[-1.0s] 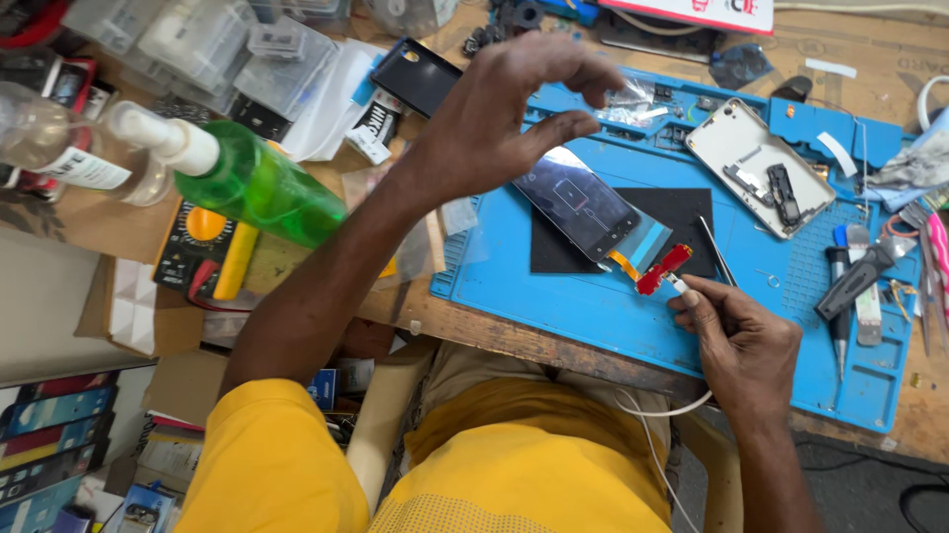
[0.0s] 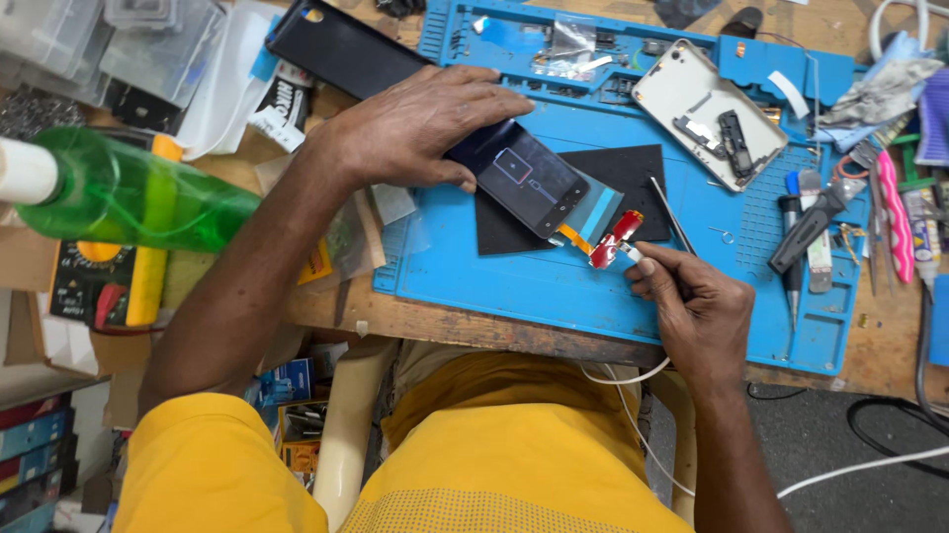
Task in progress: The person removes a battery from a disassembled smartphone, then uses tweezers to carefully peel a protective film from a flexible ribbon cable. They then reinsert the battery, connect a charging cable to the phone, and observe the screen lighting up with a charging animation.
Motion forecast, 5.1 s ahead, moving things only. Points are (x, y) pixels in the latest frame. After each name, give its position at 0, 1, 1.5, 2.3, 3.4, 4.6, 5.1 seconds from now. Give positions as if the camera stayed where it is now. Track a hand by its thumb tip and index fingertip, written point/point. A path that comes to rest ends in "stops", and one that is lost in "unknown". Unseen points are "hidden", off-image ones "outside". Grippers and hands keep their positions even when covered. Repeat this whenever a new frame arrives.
black smartphone with red charging board: (516, 175) (516, 178) (517, 175) (525, 175) (547, 179) (542, 188) (549, 189)
left hand: (465, 193)/(526, 101) (467, 213)/(512, 124) (463, 209)/(510, 113) (470, 204)/(516, 116) (494, 217)/(537, 121) (495, 222)/(535, 131) (499, 221)/(543, 135)
right hand: (644, 262)/(642, 246) (658, 258)/(657, 240) (660, 256)/(661, 238) (660, 256)/(659, 239) (657, 252)/(659, 233) (643, 263)/(651, 242) (643, 261)/(653, 240)

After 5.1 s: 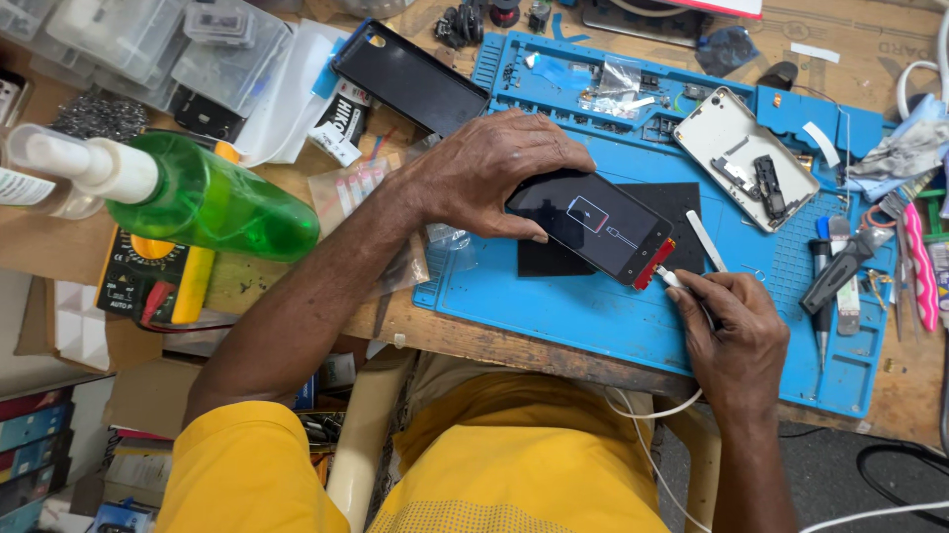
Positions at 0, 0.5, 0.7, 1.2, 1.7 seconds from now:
left hand: (537, 245)/(590, 167) (535, 246)/(588, 162) (534, 247)/(590, 165) (535, 244)/(588, 160) (524, 234)/(575, 150)

